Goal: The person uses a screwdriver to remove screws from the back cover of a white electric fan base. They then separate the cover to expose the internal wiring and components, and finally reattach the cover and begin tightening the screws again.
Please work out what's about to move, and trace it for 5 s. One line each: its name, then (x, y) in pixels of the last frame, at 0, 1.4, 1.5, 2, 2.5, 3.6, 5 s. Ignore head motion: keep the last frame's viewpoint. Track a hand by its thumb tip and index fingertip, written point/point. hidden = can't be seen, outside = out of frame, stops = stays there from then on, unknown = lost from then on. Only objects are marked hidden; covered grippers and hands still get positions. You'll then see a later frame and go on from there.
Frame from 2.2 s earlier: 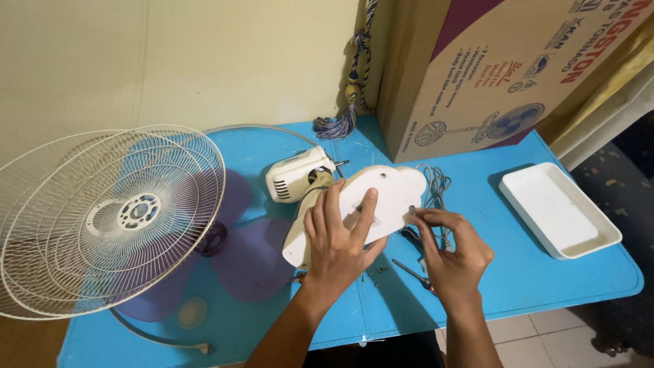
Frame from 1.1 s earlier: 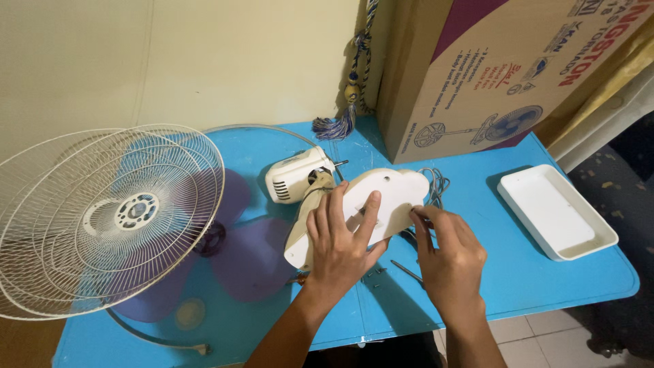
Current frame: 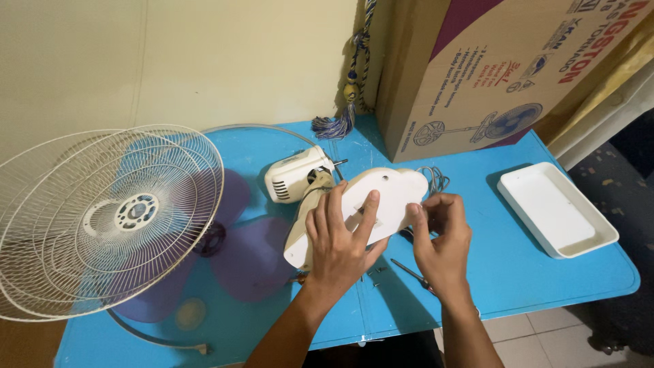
screwdriver with stars-and-stripes handle: (426, 284) (440, 280) (450, 278) (487, 288) (473, 277) stops
small metal screw: hidden (413, 206) (413, 206) (413, 206) (415, 207) (422, 212) (426, 213)
right hand: (413, 206)/(425, 205) (445, 291)/(449, 279) (454, 290)/(458, 276) (485, 310)/(501, 295) (476, 303)/(479, 278) (468, 309)/(473, 282) (457, 319)/(503, 304)

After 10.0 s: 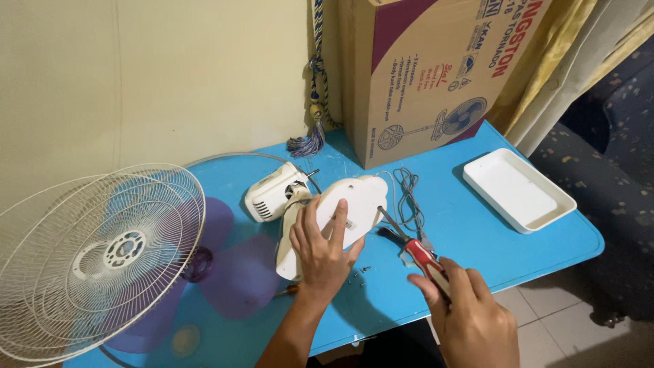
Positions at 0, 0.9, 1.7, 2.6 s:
right hand: (416, 283)/(444, 263) (413, 282)/(427, 261) (419, 288)/(424, 266) (427, 280)/(432, 261)

